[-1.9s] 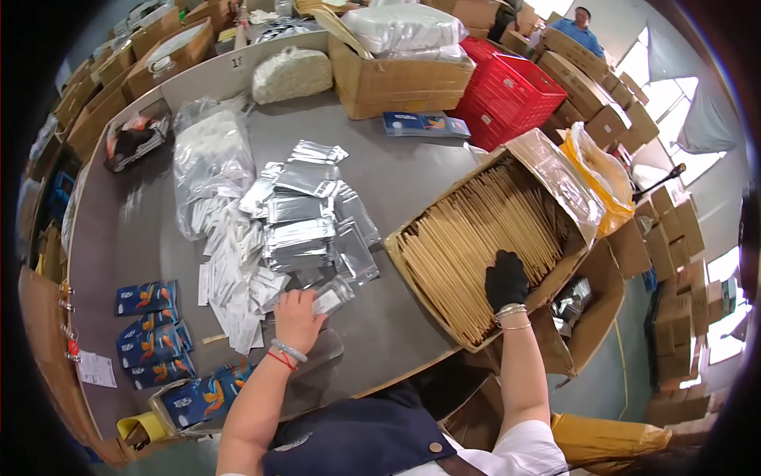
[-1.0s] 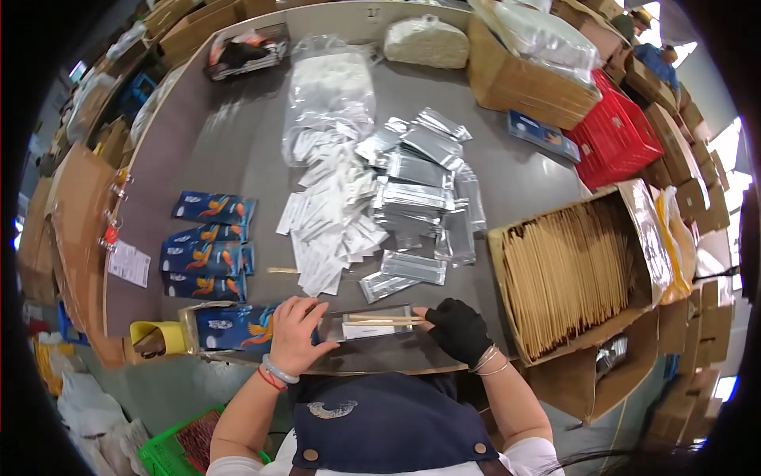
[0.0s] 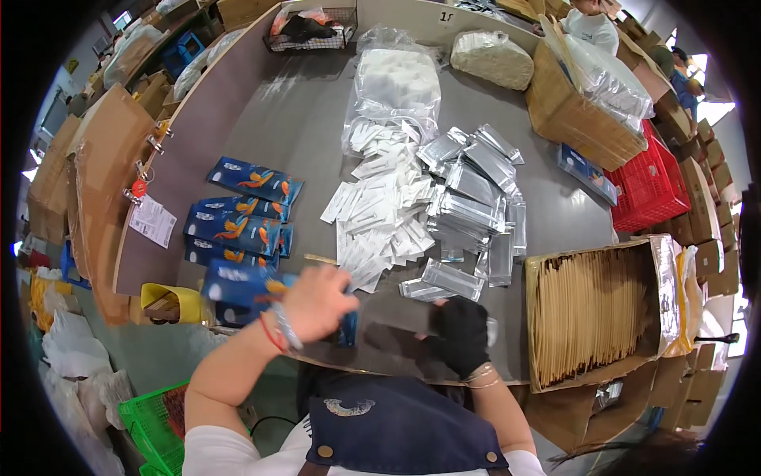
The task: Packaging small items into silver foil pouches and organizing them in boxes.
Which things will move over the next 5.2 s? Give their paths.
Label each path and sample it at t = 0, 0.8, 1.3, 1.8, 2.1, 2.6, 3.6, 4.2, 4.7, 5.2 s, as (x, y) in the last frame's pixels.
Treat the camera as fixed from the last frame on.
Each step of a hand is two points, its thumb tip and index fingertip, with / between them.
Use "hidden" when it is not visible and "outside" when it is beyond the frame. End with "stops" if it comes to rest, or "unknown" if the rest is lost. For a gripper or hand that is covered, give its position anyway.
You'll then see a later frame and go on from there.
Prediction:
metal scoop guide: (438, 324) (400, 334) (395, 331) (395, 331) (395, 331) (395, 331) (437, 327) (395, 328) (413, 329) (413, 329)
blue printed pouch: (268, 289) (237, 246) (237, 246) (237, 246) (237, 246) (237, 246) hidden hidden hidden hidden
blue printed pouch: (285, 321) (279, 311) (279, 313) (279, 313) (279, 313) (285, 313) (232, 228) stops
silver foil packet: (452, 280) (452, 280) (452, 280) (448, 281) (417, 331) (393, 332) hidden hidden hidden hidden
silver foil packet: (426, 289) (426, 289) (426, 289) (426, 289) (426, 289) (426, 289) (426, 289) (426, 289) (426, 289) (443, 284)
small white sachet: hidden hidden (383, 275) (443, 280) (399, 332) (381, 332) hidden hidden hidden hidden
small white sachet: hidden hidden hidden hidden hidden hidden hidden hidden (353, 262) (438, 290)
left hand: (335, 315)/(347, 306) (356, 324)/(330, 284) (372, 281)/(369, 278) (433, 288)/(433, 275) (386, 337)/(390, 316) (356, 351)/(361, 314) (336, 315)/(321, 279) (353, 321)/(333, 281) (359, 271)/(350, 268) (426, 299)/(426, 279)
right hand: (421, 340)/(434, 310) (379, 353)/(390, 317) (567, 328)/(579, 323) (582, 329)/(588, 328) (588, 328)/(597, 321) (431, 335)/(428, 328) (425, 342)/(441, 312) (371, 345)/(379, 309) (591, 334)/(601, 330) (601, 332)/(604, 333)

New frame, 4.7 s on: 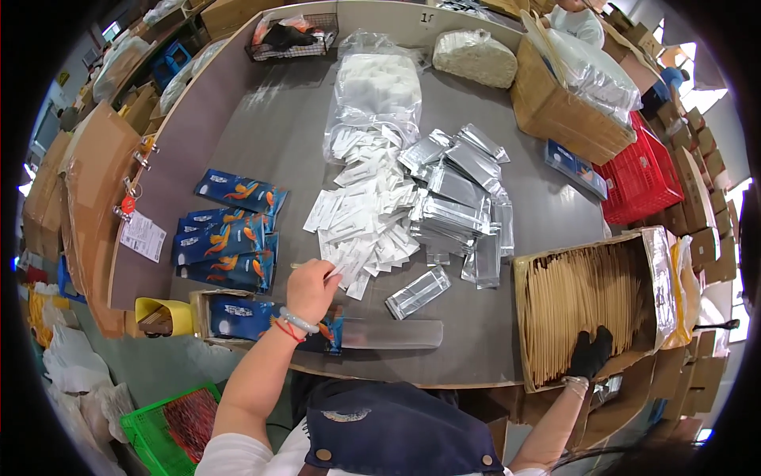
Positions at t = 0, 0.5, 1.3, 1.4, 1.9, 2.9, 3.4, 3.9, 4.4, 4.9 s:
metal scoop guide: (388, 334) (388, 334) (388, 334) (388, 334) (396, 334) (404, 339) (390, 340) stops
blue printed pouch: (271, 322) (271, 322) (282, 328) (285, 327) (275, 321) (218, 257) stops
silver foil packet: (419, 292) (429, 289) (388, 339) (388, 339) hidden hidden hidden hidden hidden hidden
silver foil packet: hidden hidden (415, 291) (415, 291) (415, 291) (415, 291) (415, 291) (421, 287) (403, 334) (399, 345)
small white sachet: (337, 271) (424, 294) (380, 342) (380, 342) hidden hidden hidden hidden hidden hidden
small white sachet: hidden hidden hidden hidden hidden hidden hidden (412, 289) (392, 328) (389, 341)
left hand: (344, 280)/(334, 277) (413, 304)/(411, 284) (357, 360)/(361, 321) (361, 358)/(366, 320) (362, 337)/(369, 330) (345, 333)/(321, 296) (348, 276)/(339, 271) (403, 301)/(401, 282) (388, 336)/(384, 323) (374, 349)/(381, 332)
right hand: (584, 330)/(594, 326) (595, 328)/(598, 328) (426, 341)/(421, 327) (435, 334)/(434, 325) (401, 349)/(410, 321) (395, 357)/(406, 322) (490, 310)/(504, 294) (581, 322)/(587, 321) (582, 321)/(590, 317) (586, 315)/(596, 305)

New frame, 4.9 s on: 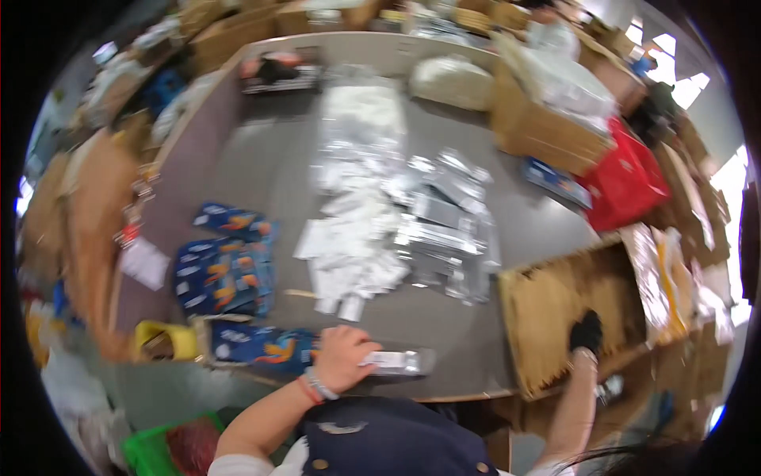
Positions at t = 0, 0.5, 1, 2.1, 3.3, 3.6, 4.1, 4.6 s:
metal scoop guide: (386, 363) (386, 363) (386, 363) (419, 342) (383, 355) stops
blue printed pouch: (268, 346) (265, 351) (284, 351) (245, 297) (215, 273) stops
stack of silver foil packets: hidden hidden (432, 246) (432, 246) (426, 247) (424, 248) (419, 281) (416, 282)
small white sachet: hidden hidden hidden hidden (333, 291) (329, 290) (319, 305) (396, 330)
left hand: (372, 368)/(377, 351) (336, 379)/(334, 343) (356, 380)/(361, 343) (300, 319)/(310, 312) (332, 304)/(322, 298) (326, 302)/(319, 296) (315, 322)/(309, 315) (379, 336)/(379, 325)
right hand: (577, 321)/(586, 311) (548, 332)/(548, 324) (417, 360)/(413, 348) (412, 360)/(424, 328) (428, 280)/(441, 240) (431, 271)/(437, 235) (430, 307)/(433, 272) (456, 297)/(463, 271)

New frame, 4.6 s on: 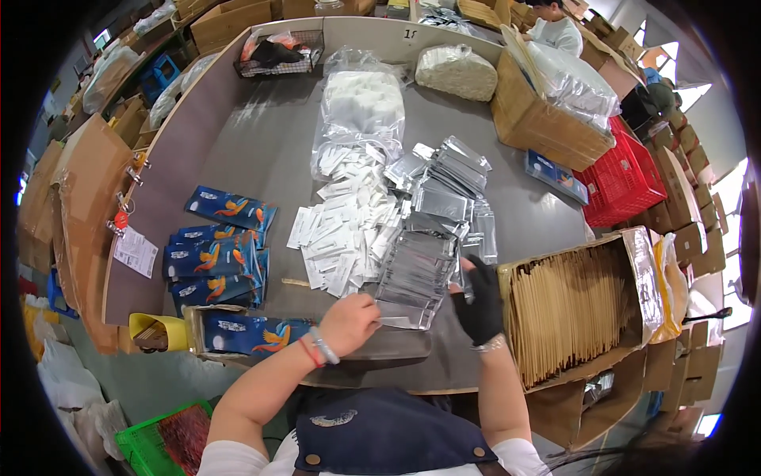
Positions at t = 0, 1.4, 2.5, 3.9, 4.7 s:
metal scoop guide: (385, 345) (385, 345) (416, 339) (399, 346) (399, 346)
blue printed pouch: (262, 334) (267, 337) (238, 274) (213, 255) (213, 255)
silver foil packet: (404, 315) (394, 344) hidden hidden hidden
small white sachet: (394, 320) (389, 346) hidden hidden hidden
small white sachet: hidden hidden hidden (374, 292) (394, 311)
left hand: (377, 326)/(377, 315) (333, 367)/(337, 331) (299, 315)/(302, 299) (363, 299)/(359, 293) (381, 318)/(392, 301)
right hand: (457, 289)/(465, 263) (495, 345)/(495, 333) (406, 357)/(419, 326) (574, 334)/(583, 331) (535, 339)/(536, 337)

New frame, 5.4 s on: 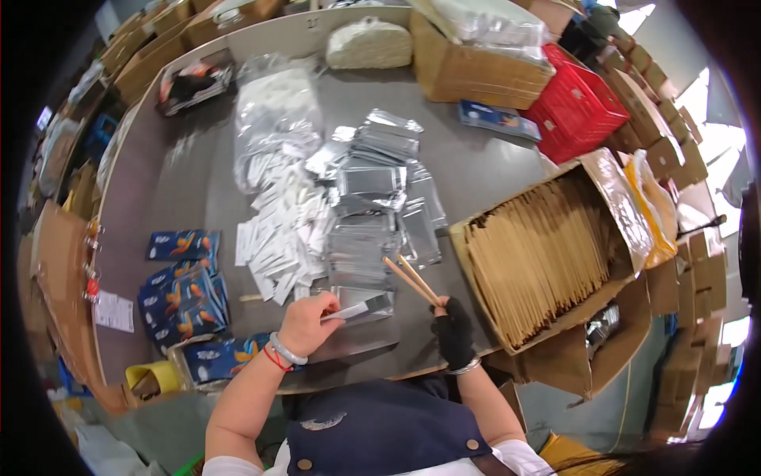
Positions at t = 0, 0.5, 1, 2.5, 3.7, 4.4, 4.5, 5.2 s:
metal scoop guide: (347, 343) (347, 343) (347, 343) (364, 339) (349, 339) (349, 339) (349, 339) (367, 329)
blue printed pouch: (235, 357) (234, 357) (249, 357) (168, 295) stops
pair of wooden chopsticks: (414, 281) (366, 337) (345, 339) hidden hidden hidden hidden hidden
silver foil packet: (363, 308) (364, 338) hidden hidden hidden hidden hidden hidden
silver foil packet: hidden hidden hidden hidden (364, 306) (355, 339) (355, 339) hidden
small white sachet: (346, 313) (345, 338) hidden hidden hidden hidden hidden hidden
small white sachet: hidden hidden hidden hidden (358, 308) (339, 341) (339, 341) hidden
left hand: (341, 327)/(336, 313) (308, 369)/(298, 338) (330, 361)/(326, 326) (313, 353)/(274, 320) (347, 316)/(346, 300) (314, 367)/(304, 332) (316, 370)/(305, 334) (305, 353)/(315, 340)
right hand: (436, 311)/(433, 306) (408, 334)/(400, 324) (348, 346)/(353, 332) (366, 357)/(371, 322) (539, 276)/(546, 270) (406, 333)/(399, 324) (394, 337)/(387, 327) (365, 349)/(364, 314)

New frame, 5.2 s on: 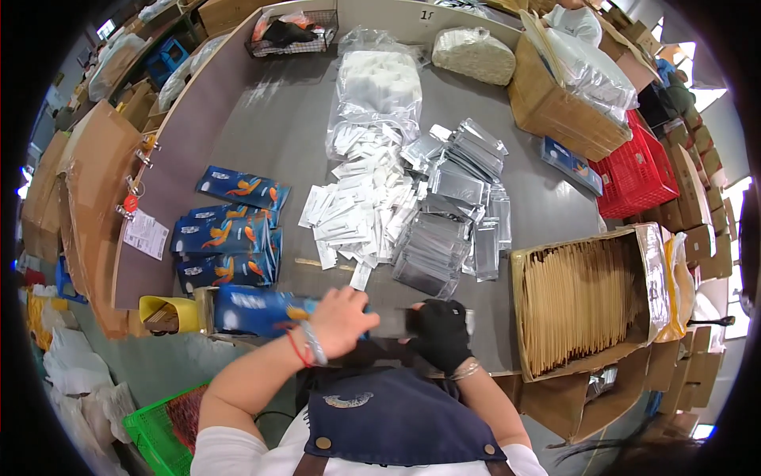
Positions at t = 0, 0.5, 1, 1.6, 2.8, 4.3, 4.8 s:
metal scoop guide: (414, 322) (421, 331) (386, 325) (394, 324) (394, 324) (410, 323) (424, 325)
blue printed pouch: (279, 313) (218, 261) (218, 261) (218, 261) (218, 261) (218, 261) hidden
blue printed pouch: hidden (276, 315) (279, 317) (279, 317) (279, 317) (294, 321) (220, 241)
left hand: (350, 329)/(365, 320) (352, 330)/(324, 291) (348, 291)/(331, 253) (342, 231)/(332, 220) (403, 292)/(413, 277) (368, 342)/(385, 324) (354, 323)/(326, 281)
right hand: (408, 341)/(418, 309) (411, 348)/(426, 316) (380, 337)/(388, 304) (523, 314)/(538, 301) (579, 321)/(579, 322) (390, 341)/(402, 309) (417, 341)/(432, 309)

